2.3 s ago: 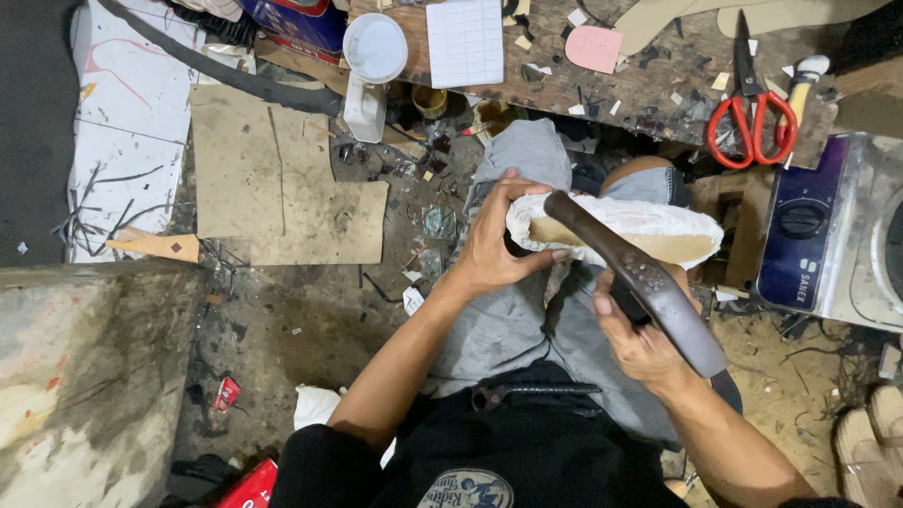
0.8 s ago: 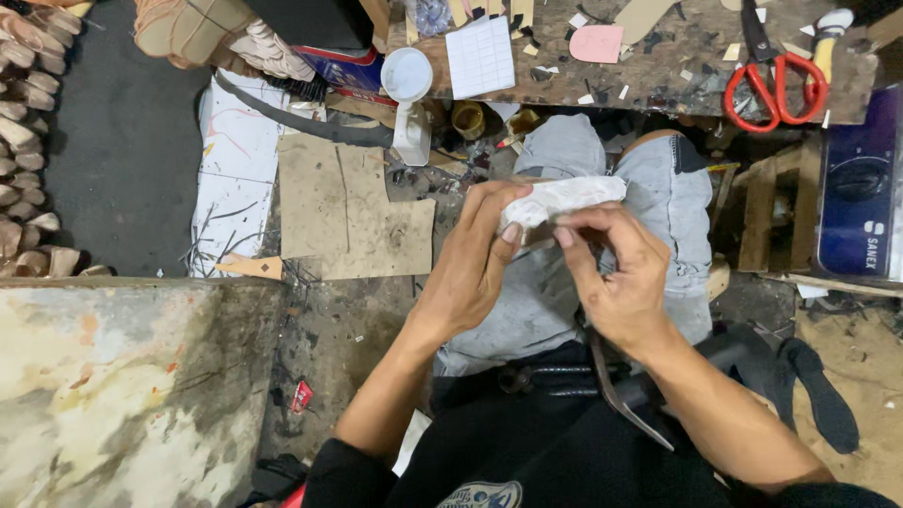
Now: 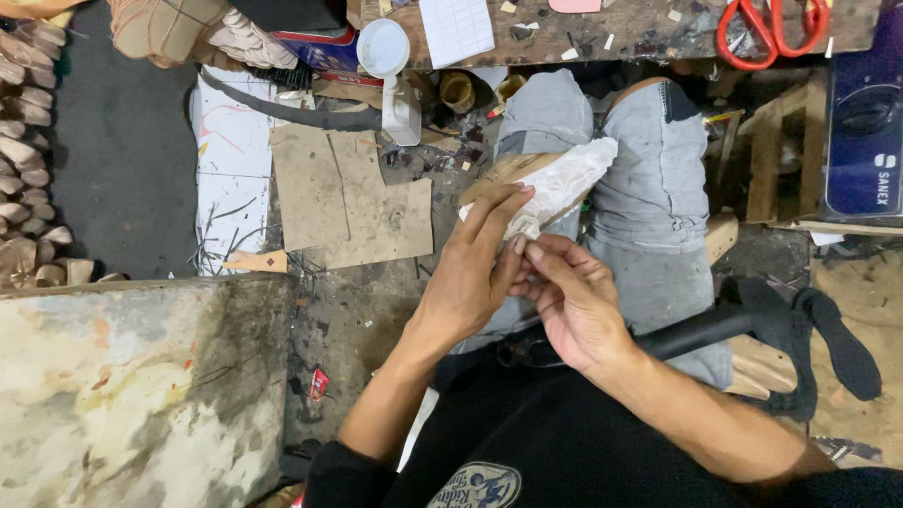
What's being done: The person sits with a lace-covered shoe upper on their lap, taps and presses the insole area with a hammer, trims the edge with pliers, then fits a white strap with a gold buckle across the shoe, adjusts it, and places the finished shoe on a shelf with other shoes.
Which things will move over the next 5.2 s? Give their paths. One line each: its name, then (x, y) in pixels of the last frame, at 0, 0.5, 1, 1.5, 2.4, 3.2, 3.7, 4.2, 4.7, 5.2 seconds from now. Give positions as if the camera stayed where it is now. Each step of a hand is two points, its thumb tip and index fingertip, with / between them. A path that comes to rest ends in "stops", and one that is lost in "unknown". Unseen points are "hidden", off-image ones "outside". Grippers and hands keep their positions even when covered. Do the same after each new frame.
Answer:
white lace shoe on wooden last: (542, 186) (549, 189) (545, 194) (540, 195) (619, 134) stops
cobbler's hammer with black handle: (677, 339) (677, 339) (677, 339) (677, 339) (686, 211) (604, 174) (659, 165) (599, 169) (634, 238) (610, 181)
left hand: (519, 243)/(527, 189) (513, 246)/(520, 201) (510, 250)/(517, 205) (500, 241)/(504, 200) (569, 171)/(529, 109) stops
right hand: (546, 250)/(534, 244) (535, 256)/(525, 254) (537, 254)/(529, 254) (527, 249)/(515, 254) (639, 259)/(655, 238) (580, 199)/(594, 193) (597, 186)/(606, 189) (573, 200)/(586, 198) (582, 210)/(592, 208) (584, 199)/(596, 190)

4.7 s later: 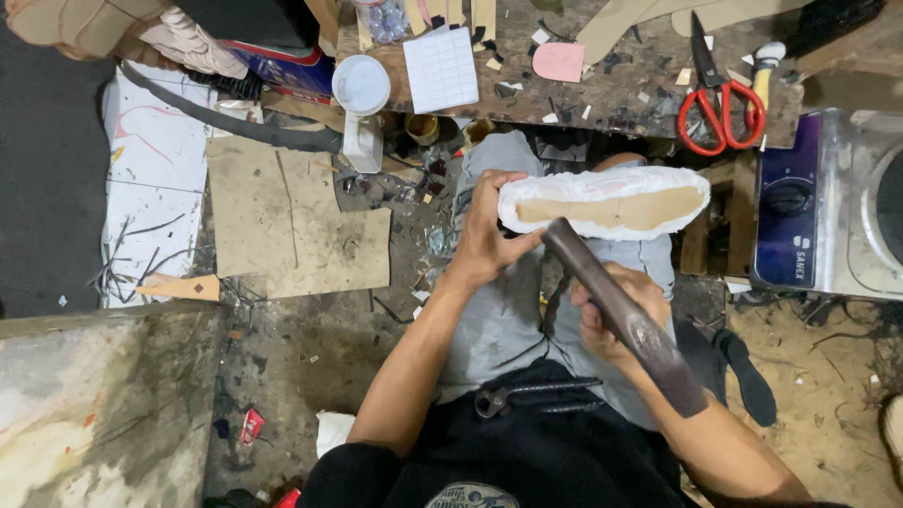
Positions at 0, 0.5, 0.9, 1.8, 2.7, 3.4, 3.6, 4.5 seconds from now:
white lace shoe on wooden last: (604, 203) (606, 204) (606, 233) (587, 271) (563, 288) (492, 245) (474, 237) (447, 231)
cobbler's hammer with black handle: (626, 316) (594, 250) (656, 303) (635, 419) (664, 420) stops
left hand: (548, 231)/(520, 175) (552, 232)/(524, 174) (526, 267)/(512, 223) (567, 327)/(570, 231) (506, 269)/(528, 244) (452, 235)/(511, 230) (459, 236)/(508, 232) (414, 231)/(466, 213)
right hand: (569, 277)/(578, 276) (565, 261)/(576, 253) (615, 332)/(620, 303) (653, 411)/(653, 388) (562, 356)/(645, 306) (577, 400)/(576, 378) (578, 407)/(570, 381) (547, 417)/(533, 401)

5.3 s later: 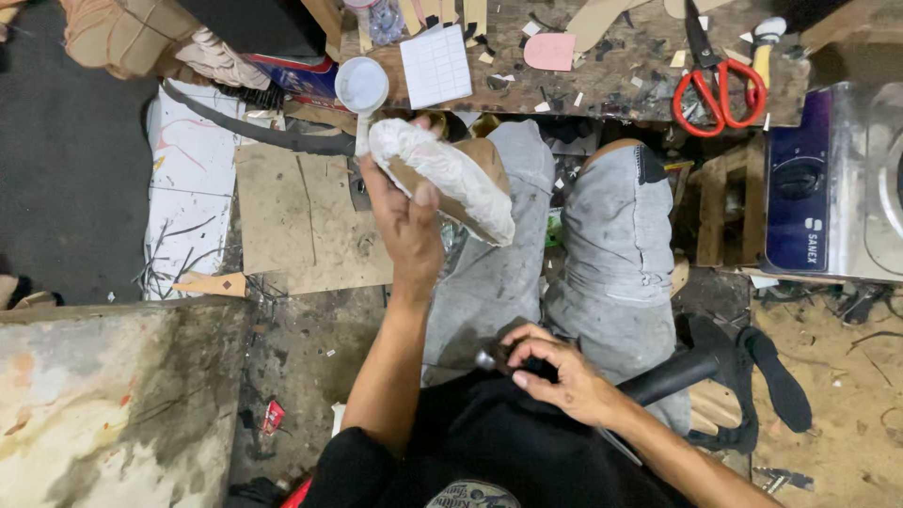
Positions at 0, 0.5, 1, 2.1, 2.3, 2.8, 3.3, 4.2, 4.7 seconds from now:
white lace shoe on wooden last: (446, 179) (487, 174) (472, 154) (546, 183) (533, 164) (549, 246) (501, 321) (495, 316) (495, 316)
black-handled pincer pliers: (522, 367) (551, 306) (536, 262) (663, 63) stops
left hand: (452, 186)/(393, 135) (501, 163)/(486, 121) (459, 111)/(450, 95) (479, 145)/(514, 112) (483, 146)/(564, 142) (492, 195)/(515, 156) (493, 231)/(487, 220) outside outside
right hand: (515, 378)/(517, 371) (541, 299)/(533, 292) (523, 265)/(533, 251) (582, 266)/(577, 222) (567, 291)/(583, 233) (547, 363)/(549, 277) (500, 410)/(520, 337) (620, 392)/(607, 384) (611, 393)/(606, 362)

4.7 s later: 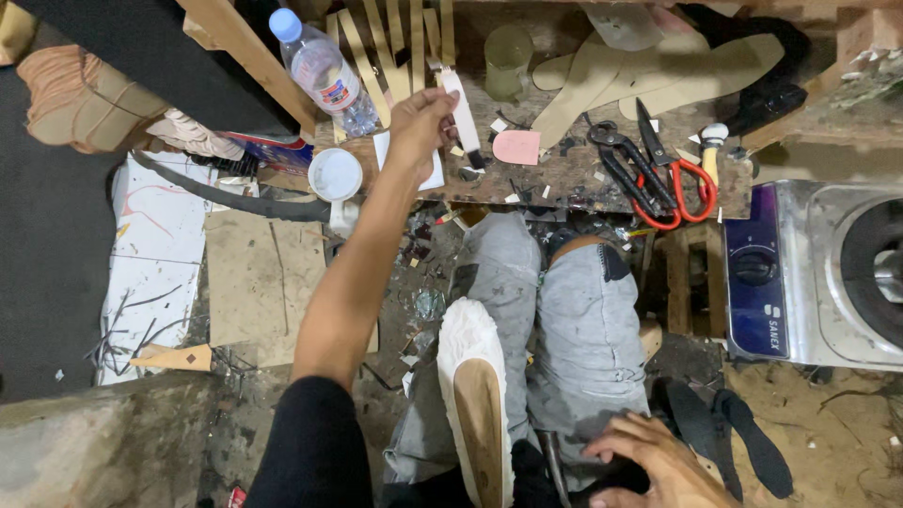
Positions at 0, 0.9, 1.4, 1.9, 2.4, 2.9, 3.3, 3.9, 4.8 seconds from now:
white strap with gold buckle: (459, 110) (448, 281) (415, 262) (419, 303) (485, 248) (508, 246) (532, 271) (528, 277) (435, 341)
red-handled scissors: (666, 172) (666, 172) (666, 172) (670, 165) (705, 164) (678, 232) (572, 328) (571, 329) (659, 191)
left hand: (460, 88)/(456, 86) (422, 279)/(415, 250) (390, 254)/(381, 227) (415, 259)/(444, 262) (478, 260)/(478, 266) (501, 259)/(504, 264) (521, 284)/(521, 289) (524, 285)/(524, 292) (346, 352)/(339, 346)
right hand: (595, 489)/(588, 453) (571, 342)/(571, 338) (596, 358)/(609, 363) (672, 200)/(688, 161) (688, 198)/(721, 176) (638, 259)/(648, 263) (550, 355)/(542, 326) (548, 343)/(561, 359) (570, 366)/(546, 326)

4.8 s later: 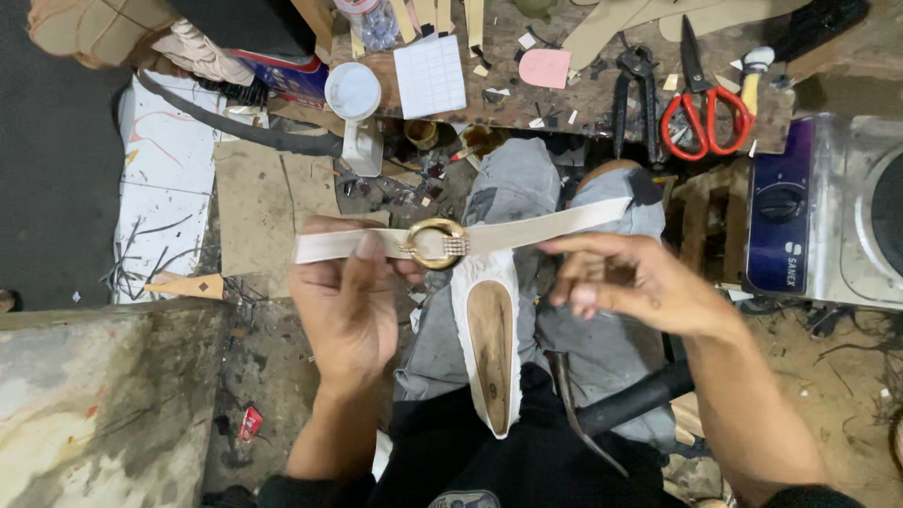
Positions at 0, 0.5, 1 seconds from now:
white strap with gold buckle: (460, 240) (519, 323) (495, 339)
left hand: (372, 244)/(365, 238) (444, 328)/(452, 328) (432, 350)/(439, 353)
right hand: (590, 279)/(568, 243) (574, 312)/(561, 300) (570, 335)/(555, 339)

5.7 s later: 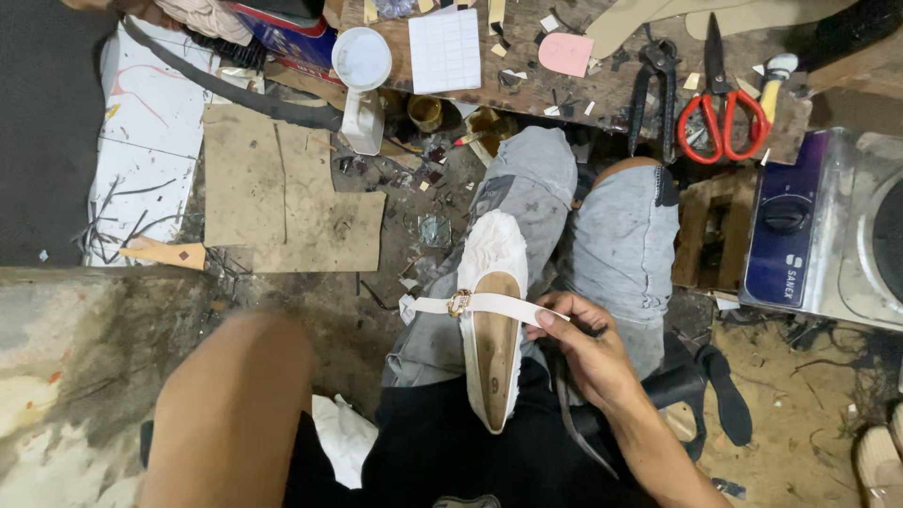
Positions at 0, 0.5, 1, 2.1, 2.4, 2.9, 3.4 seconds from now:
white lace shoe on wooden last: (492, 319) (492, 319) (492, 319) (492, 319) (492, 319) (548, 317) (584, 372)
white strap with gold buckle: (487, 303) (490, 306) (493, 303) (505, 318) (496, 331) (541, 354) (557, 413)
right hand: (546, 317)/(548, 324) (550, 318)/(554, 328) (554, 316)/(559, 324) (589, 326)/(591, 338) (567, 336)/(567, 342) (591, 357)/(594, 355) (622, 418)/(624, 420)

